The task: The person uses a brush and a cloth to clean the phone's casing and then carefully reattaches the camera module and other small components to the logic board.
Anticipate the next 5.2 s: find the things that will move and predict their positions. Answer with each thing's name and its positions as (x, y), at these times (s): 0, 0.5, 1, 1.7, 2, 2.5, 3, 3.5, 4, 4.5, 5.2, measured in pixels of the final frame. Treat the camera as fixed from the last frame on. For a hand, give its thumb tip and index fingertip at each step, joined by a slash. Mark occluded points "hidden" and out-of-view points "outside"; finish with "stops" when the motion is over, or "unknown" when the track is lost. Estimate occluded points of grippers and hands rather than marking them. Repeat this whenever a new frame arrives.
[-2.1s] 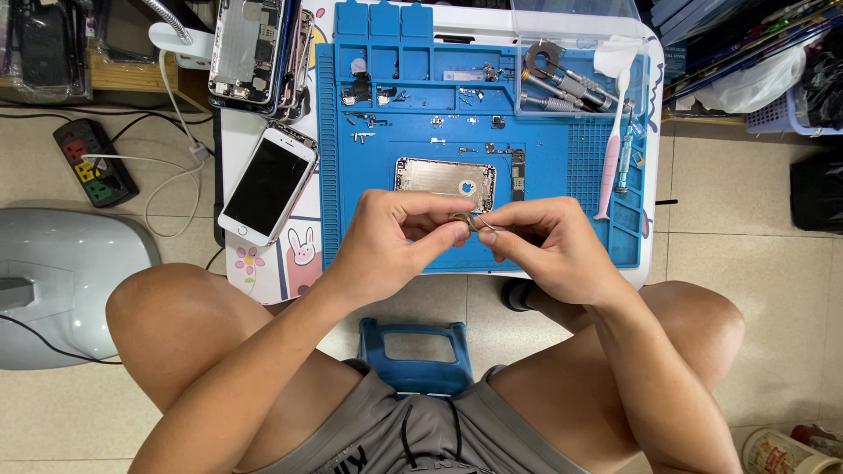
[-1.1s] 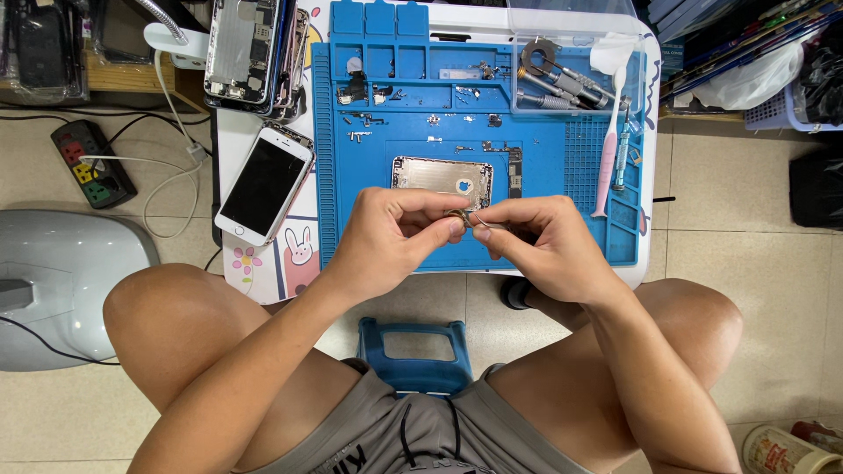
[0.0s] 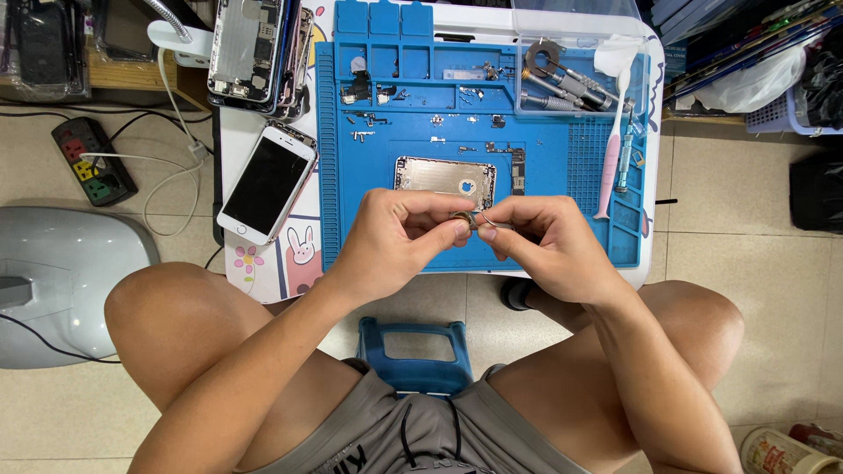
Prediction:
right hand: (485, 233)/(471, 236) (484, 233)/(468, 232) (485, 231)/(467, 230) (483, 231)/(465, 227) (481, 231)/(466, 228) (483, 230)/(467, 227) (483, 231)/(462, 221) (486, 230)/(466, 227) (485, 232)/(463, 227) (483, 231)/(466, 231) (482, 234)/(465, 236)

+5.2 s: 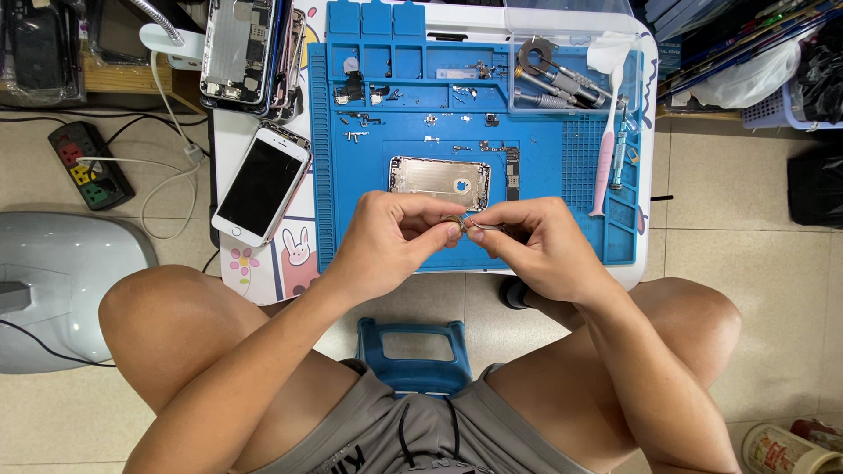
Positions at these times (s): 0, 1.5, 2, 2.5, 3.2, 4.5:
small round metal part: (457, 221) (457, 199) (453, 199) (448, 195) (448, 199) (453, 207)
left hand: (452, 231)/(467, 209) (453, 201)/(457, 188) (452, 203)/(451, 191) (449, 199)/(448, 187) (449, 201)/(448, 189) (451, 207)/(454, 191)
right hand: (475, 233)/(459, 235) (475, 218)/(455, 199) (471, 215)/(464, 210) (472, 212)/(462, 191) (472, 216)/(450, 209) (477, 225)/(453, 222)

